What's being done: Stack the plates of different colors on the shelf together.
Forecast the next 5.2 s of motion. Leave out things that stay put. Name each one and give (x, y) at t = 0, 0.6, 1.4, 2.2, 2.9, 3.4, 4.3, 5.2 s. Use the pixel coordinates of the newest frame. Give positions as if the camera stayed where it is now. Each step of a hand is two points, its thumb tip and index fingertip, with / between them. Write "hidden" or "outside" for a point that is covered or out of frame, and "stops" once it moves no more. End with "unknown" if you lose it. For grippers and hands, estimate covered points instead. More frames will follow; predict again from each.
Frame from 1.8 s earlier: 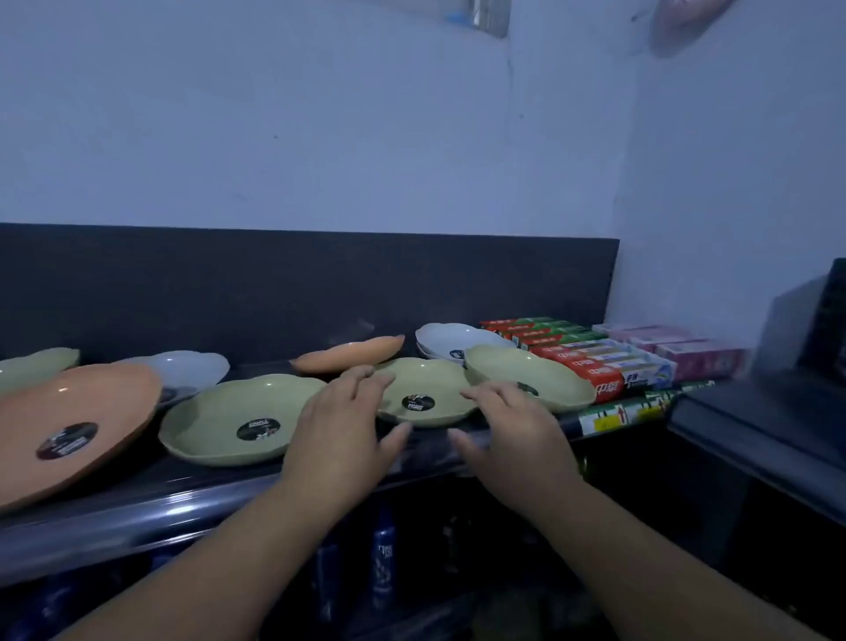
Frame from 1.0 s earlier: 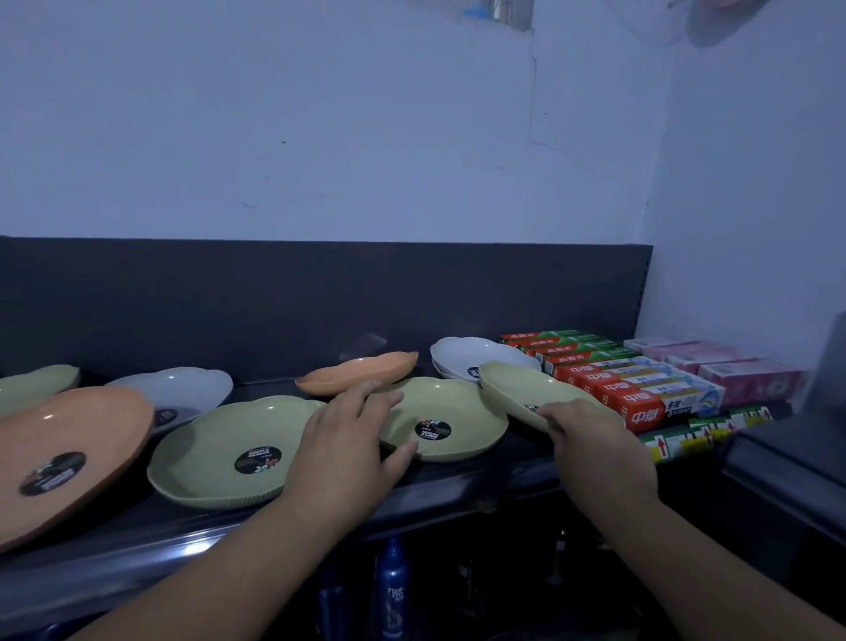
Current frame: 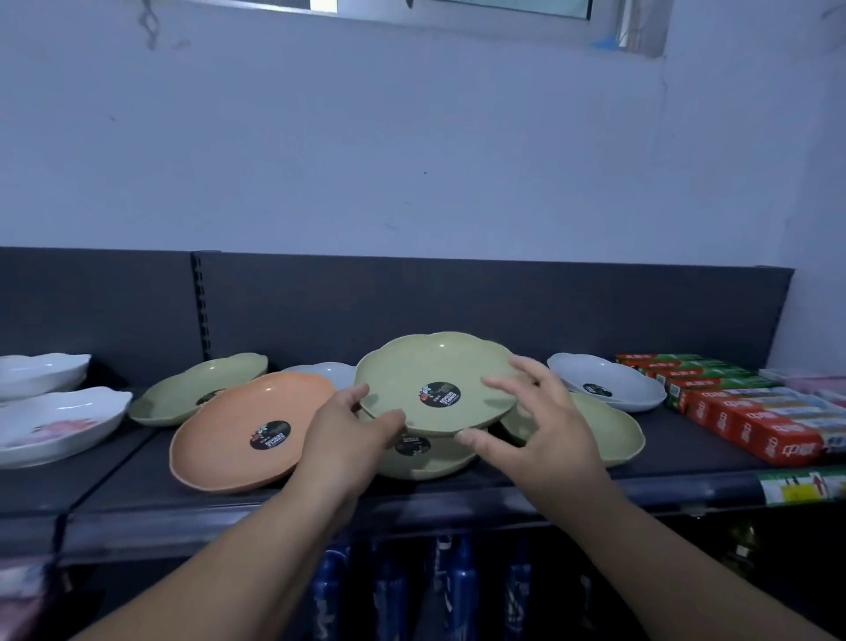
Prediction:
green scalloped plate: (436, 382) (411, 427) (406, 427) (428, 437) stops
orange scalloped plate: (469, 381) (469, 381) (469, 381) (517, 373) (504, 361) (436, 389) (436, 418) (447, 429)
left hand: (410, 415)/(369, 382) (389, 432)/(357, 410) (421, 459)/(421, 422) (520, 395)/(520, 364) (480, 366)/(491, 355) (406, 414)/(419, 394) (454, 445)/(443, 426) (605, 462)/(559, 408)
right hand: (456, 437)/(474, 388) (441, 469)/(454, 458) (441, 456)/(456, 433) (587, 406)/(585, 391) (539, 384)/(538, 343) (459, 400)/(466, 382) (464, 451)/(476, 423) (611, 443)/(618, 407)

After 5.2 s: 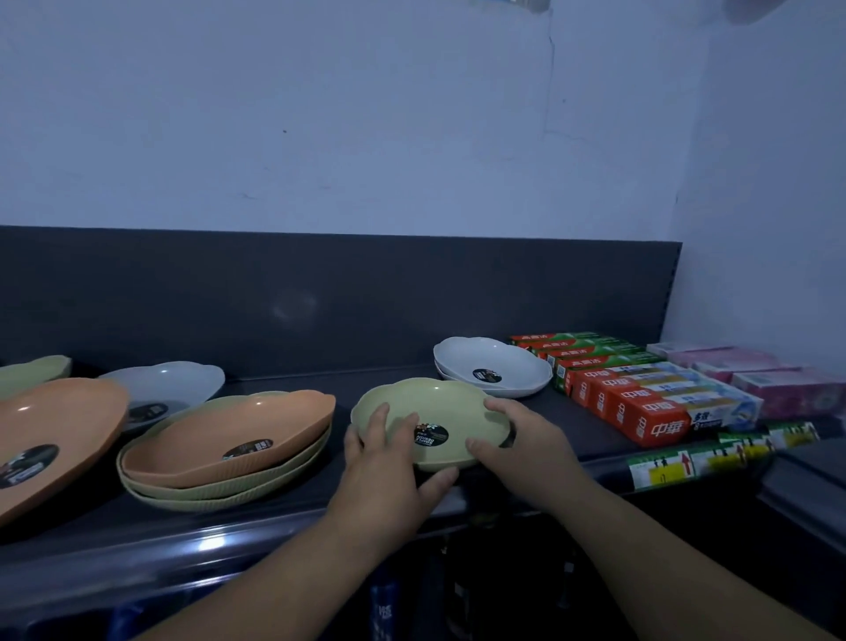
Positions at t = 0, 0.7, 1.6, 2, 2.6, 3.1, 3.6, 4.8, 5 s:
green scalloped plate: (431, 420) (437, 375) (294, 401) (297, 418) (285, 427) (305, 423) (279, 446) stops
pale gray scalloped plate: (493, 363) (493, 363) (493, 363) (493, 363) (493, 363) (493, 363) (491, 363) (482, 342) (475, 325)
left hand: (452, 463)/(413, 401) (429, 418)/(427, 410) (203, 449)/(222, 409) (196, 460)/(213, 434) (135, 468)/(152, 446) (213, 448)/(216, 394) (469, 367)/(458, 336) (444, 330)/(439, 324) (434, 309)/(430, 291)
right hand: (468, 439)/(483, 395) (470, 389)/(480, 368) (303, 387)/(327, 358) (277, 392)/(307, 373) (207, 441)/(259, 414) (288, 399)/(322, 397) (509, 379)/(517, 358) (509, 373)/(524, 347) (500, 359)/(523, 325)

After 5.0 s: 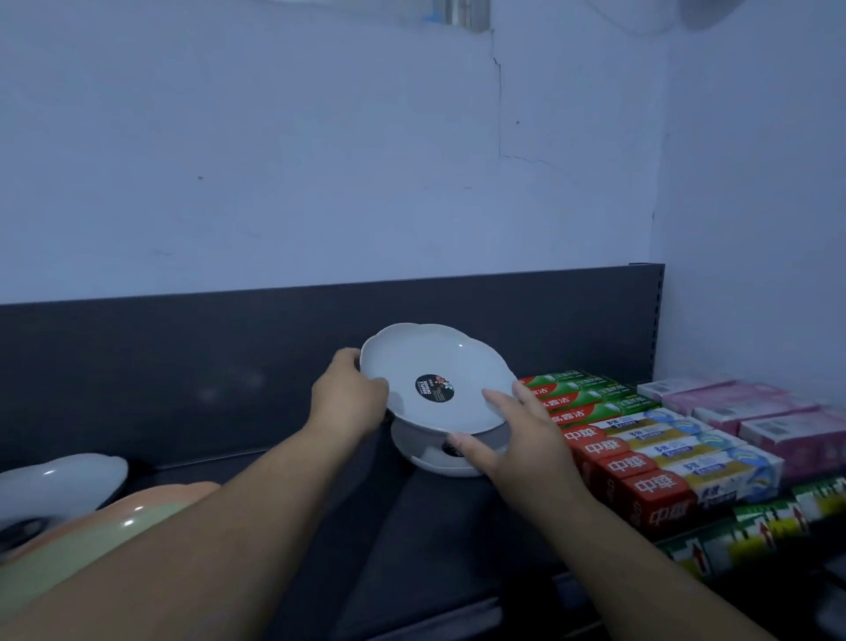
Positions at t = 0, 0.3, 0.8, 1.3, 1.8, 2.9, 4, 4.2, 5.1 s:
pale gray scalloped plate: (438, 378) (313, 365) outside outside outside outside stops
pale gray scalloped plate: (443, 451) (443, 451) (443, 451) (443, 451) (443, 451) (461, 434) (434, 390) (387, 364) (67, 486)
left hand: (371, 377)/(369, 353) (245, 375)/(236, 327) outside outside outside (435, 434)/(421, 442) (392, 404)/(376, 366) (346, 382)/(326, 337) outside/(16, 470)
right hand: (452, 436)/(482, 386) (341, 447)/(363, 407) outside outside/(6, 630) outside/(3, 637) (485, 452)/(499, 436) (457, 422)/(476, 388) (420, 399)/(451, 359) (168, 479)/(243, 410)

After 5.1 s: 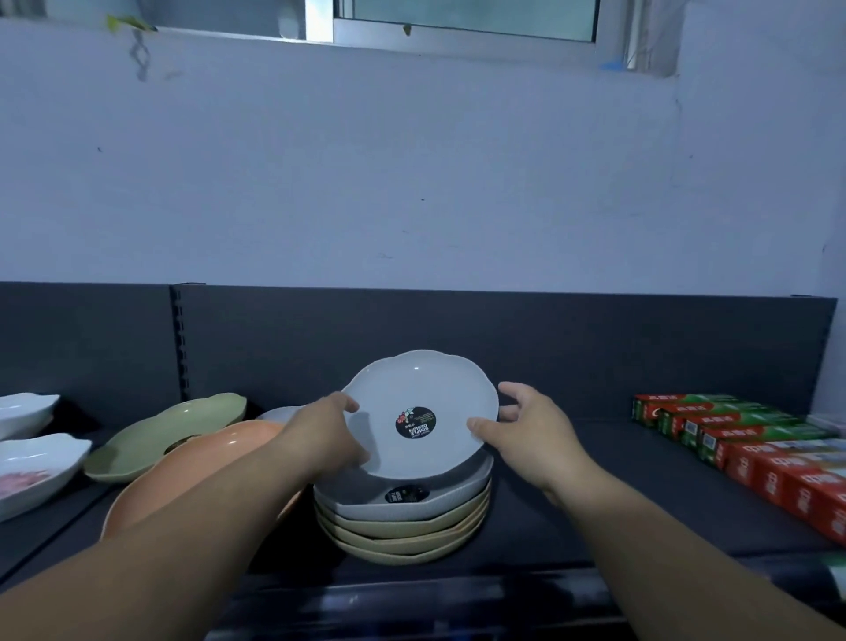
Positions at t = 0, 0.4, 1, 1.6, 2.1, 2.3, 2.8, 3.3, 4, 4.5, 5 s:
pale gray scalloped plate: (418, 414) (416, 442) (416, 450) (383, 457) (395, 451) stops
orange scalloped plate: (192, 476) (192, 476) (192, 476) (192, 476) (246, 490) (248, 488) (238, 490) (259, 411) (398, 410) (400, 440) (405, 456)
left hand: (368, 451)/(356, 402) (362, 475)/(356, 432) (363, 481)/(365, 435) (356, 455)/(360, 406) (170, 500)/(160, 458) (145, 501)/(135, 469) (92, 510)/(116, 469) (124, 443)/(124, 400) (348, 445)/(321, 398) (336, 448)/(325, 420) (330, 455)/(331, 430)
right hand: (470, 421)/(498, 382) (482, 443)/(479, 408) (468, 446)/(470, 407) (409, 436)/(417, 401) (245, 475)/(261, 427) (202, 510)/(226, 450) (206, 523)/(232, 459) (257, 455)/(277, 399) (403, 445)/(436, 355) (420, 445)/(445, 393) (467, 425)/(475, 409)

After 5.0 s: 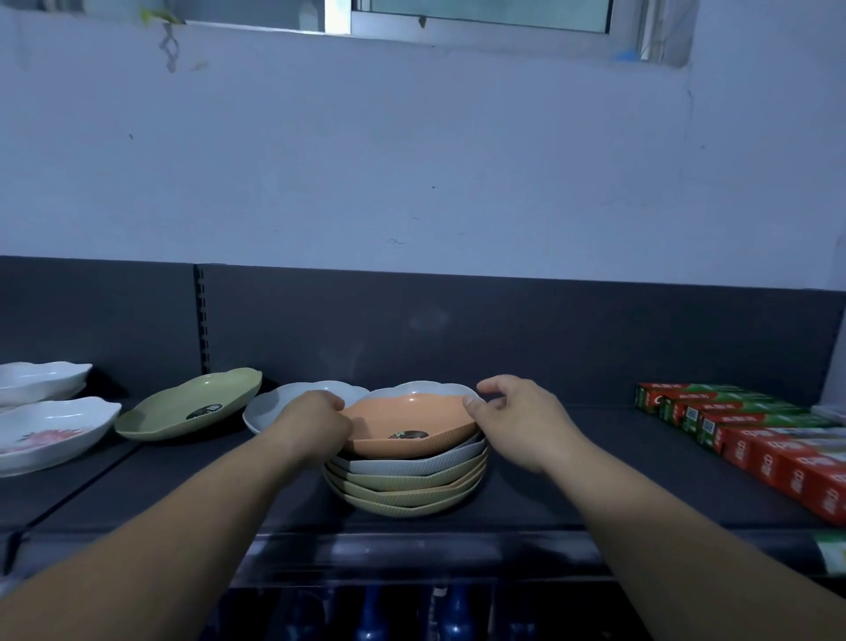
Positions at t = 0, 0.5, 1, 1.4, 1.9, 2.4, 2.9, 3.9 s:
green scalloped plate: (189, 404) (189, 404) (189, 404) (204, 401) (212, 406) (216, 394) (260, 347) (371, 395)
left hand: (339, 418)/(340, 397) (332, 403)/(332, 382) (227, 405)/(233, 380) (173, 403)/(187, 376) (148, 424)/(171, 393) (161, 412)/(182, 382) (211, 373)/(196, 328) (356, 388)/(366, 384)
right hand: (466, 393)/(475, 381) (436, 387)/(444, 367) (290, 368)/(308, 349) (206, 381)/(231, 363) (211, 410)/(241, 377) (229, 400)/(251, 371) (285, 358)/(304, 324) (407, 395)/(420, 413)

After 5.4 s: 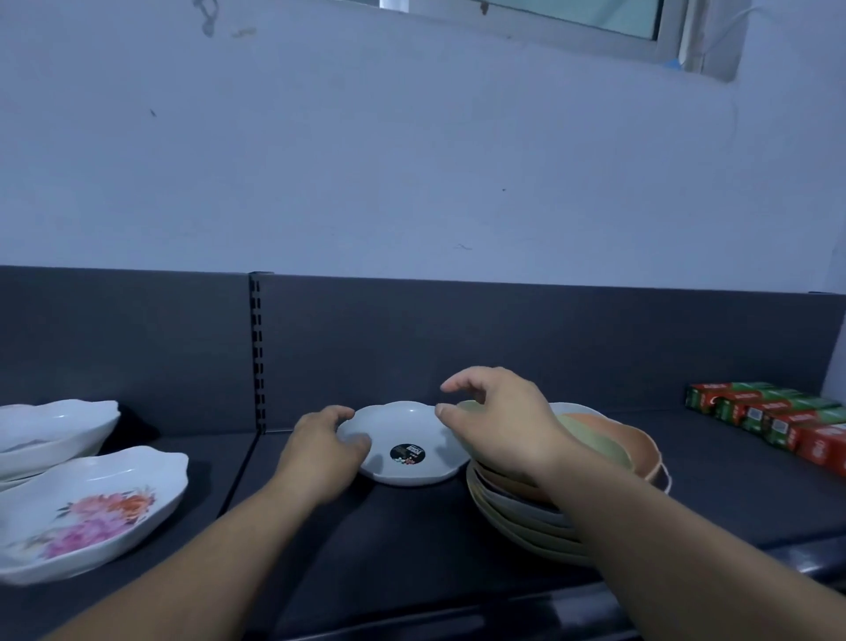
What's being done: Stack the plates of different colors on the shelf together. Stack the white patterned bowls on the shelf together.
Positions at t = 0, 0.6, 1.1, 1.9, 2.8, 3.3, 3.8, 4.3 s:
pale gray scalloped plate: (406, 443) (402, 442) (361, 397) (512, 365) (550, 432) (558, 435) stops
left hand: (366, 432)/(353, 407) (355, 462)/(346, 455) (314, 422)/(292, 399) (463, 384)/(442, 352) (519, 413)/(471, 394) (503, 419)/(456, 399) (416, 480)/(359, 443) (225, 521)/(190, 481)
right hand: (440, 401)/(438, 386) (418, 404)/(421, 386) (415, 387)/(418, 365) (566, 360)/(589, 337) (614, 399)/(630, 427) (604, 393)/(603, 390) (475, 428)/(472, 416) (270, 465)/(290, 443)

